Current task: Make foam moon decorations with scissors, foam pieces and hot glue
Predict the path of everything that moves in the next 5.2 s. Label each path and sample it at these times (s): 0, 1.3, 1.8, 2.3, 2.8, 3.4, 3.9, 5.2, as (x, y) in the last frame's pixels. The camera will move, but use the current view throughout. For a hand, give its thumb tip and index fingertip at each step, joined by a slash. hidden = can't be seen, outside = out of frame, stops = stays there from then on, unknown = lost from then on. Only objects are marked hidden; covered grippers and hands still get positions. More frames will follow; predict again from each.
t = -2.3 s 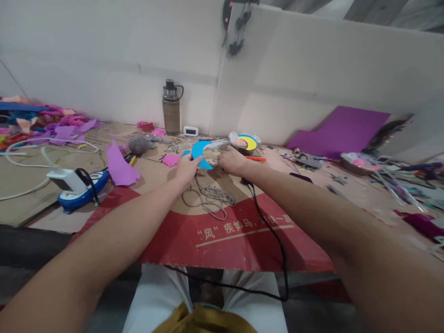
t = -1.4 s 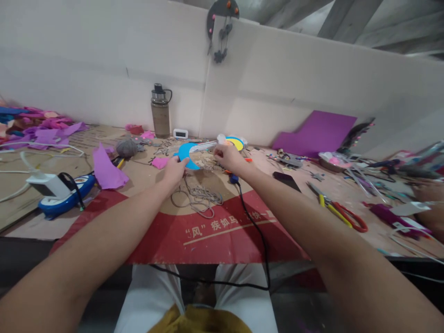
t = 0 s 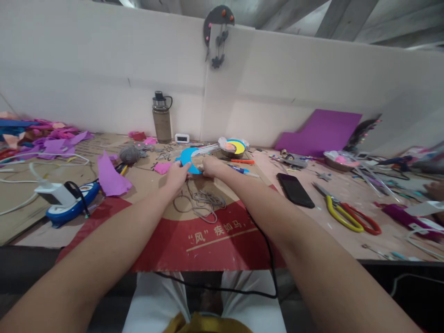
blue foam crescent moon: (187, 158) (187, 159) (187, 158) (187, 158) (188, 156) (191, 150) (191, 153) (178, 147)
left hand: (191, 163)/(188, 167) (191, 163)/(189, 167) (191, 162)/(189, 166) (191, 163)/(189, 167) (194, 163)/(189, 166) (196, 156)/(191, 158) (197, 158)/(192, 160) (182, 150)/(181, 153)
right hand: (207, 176)/(206, 171) (205, 173)/(206, 171) (217, 166)/(217, 169) (211, 173)/(212, 172) (199, 179)/(199, 186) (182, 276)/(184, 270) (193, 289)/(199, 279) (192, 184)/(185, 186)

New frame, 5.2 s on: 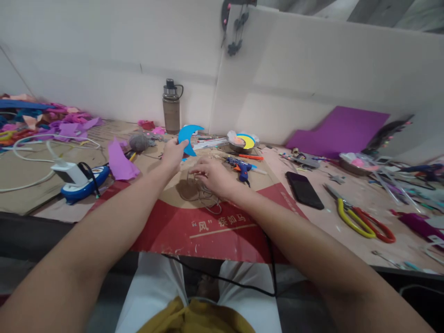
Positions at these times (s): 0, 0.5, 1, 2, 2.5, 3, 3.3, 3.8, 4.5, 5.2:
blue foam crescent moon: (186, 136) (190, 144) (194, 163) (194, 163) (194, 163) (194, 163) (194, 163) (194, 163) (194, 163) (196, 158)
blue hot glue gun: (241, 167) (241, 167) (241, 167) (246, 152) (247, 144) (233, 143) (236, 149) (234, 160) (247, 167) (235, 161)
left hand: (189, 140)/(189, 143) (191, 148)/(189, 149) (198, 152)/(197, 151) (197, 141)/(196, 140) (199, 145)/(198, 144) (196, 147)/(195, 148) (198, 146)/(195, 149) (214, 151)/(209, 152) (198, 158)/(198, 157) (200, 161)/(198, 159)
right hand: (198, 174)/(191, 176) (206, 162)/(204, 163) (214, 154)/(217, 156) unknown

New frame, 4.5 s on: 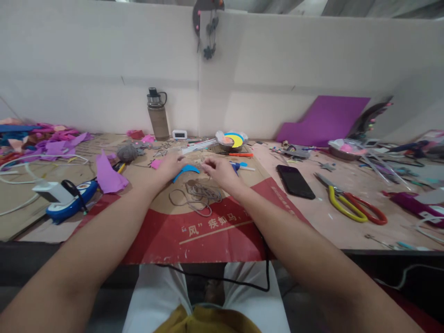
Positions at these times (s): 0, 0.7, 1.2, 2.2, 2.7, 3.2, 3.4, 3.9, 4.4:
blue foam crescent moon: (186, 169) (183, 163) (182, 160) (179, 163) stops
blue hot glue gun: (234, 166) (222, 162) (233, 151) (216, 151) stops
right hand: (202, 165)/(202, 170) (218, 161)/(219, 164) (230, 163)/(229, 164) (213, 164)/(213, 155) stops

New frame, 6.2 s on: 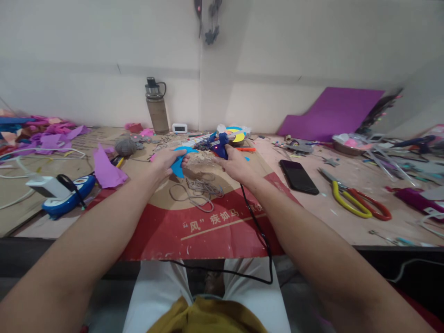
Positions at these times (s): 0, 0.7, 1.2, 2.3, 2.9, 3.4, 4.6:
blue hot glue gun: (217, 144) (219, 143) (220, 142) (223, 146) (225, 152) (222, 149) (228, 159)

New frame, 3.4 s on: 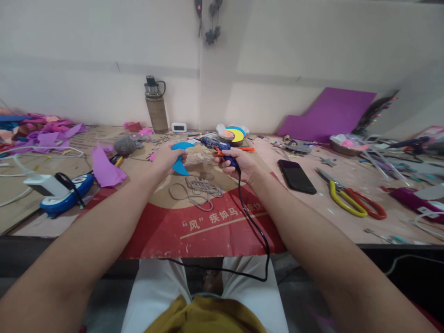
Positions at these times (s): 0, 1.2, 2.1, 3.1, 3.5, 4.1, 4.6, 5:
blue foam crescent moon: (179, 154) (182, 157) (192, 163) stops
blue hot glue gun: (221, 149) (228, 158) hidden hidden hidden hidden hidden hidden
left hand: (187, 152)/(184, 150) (191, 150)/(189, 149) (204, 157)/(204, 154) (205, 154)/(203, 153) stops
right hand: (223, 153)/(219, 154) (209, 165)/(210, 169) (212, 150)/(212, 153) (212, 152)/(212, 155) (211, 154)/(211, 153) (207, 154)/(209, 156) (209, 155)/(210, 156) (205, 155)/(206, 153)

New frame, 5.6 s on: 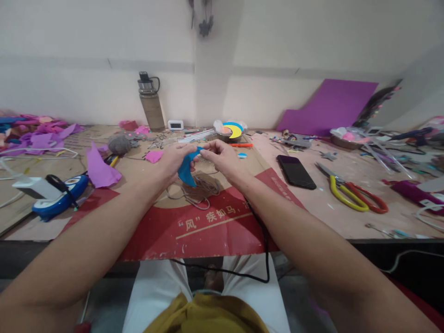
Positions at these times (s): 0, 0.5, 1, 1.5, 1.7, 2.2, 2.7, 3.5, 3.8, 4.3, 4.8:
blue foam crescent moon: (187, 164) (187, 164) (189, 163) (190, 163) (188, 163) (190, 165) (179, 157) (154, 150) (160, 148) (185, 156) (189, 158)
left hand: (197, 149)/(197, 152) (201, 150)/(197, 151) (197, 148)/(198, 152) (198, 146)/(199, 152) (198, 146)/(197, 150) (202, 151)/(201, 152) (191, 141)/(187, 144) (153, 130)/(149, 129) (165, 134)/(162, 130) (190, 150)/(190, 142) (199, 153)/(199, 149)
right hand: (201, 151)/(204, 151) (202, 149)/(205, 154) (203, 146)/(207, 154) (202, 143)/(208, 154) (209, 134)/(210, 152) (206, 147)/(209, 153) (203, 147)/(205, 154) (246, 106)/(229, 121) (201, 186)/(202, 189) (196, 149)/(203, 140) (202, 147)/(205, 152)

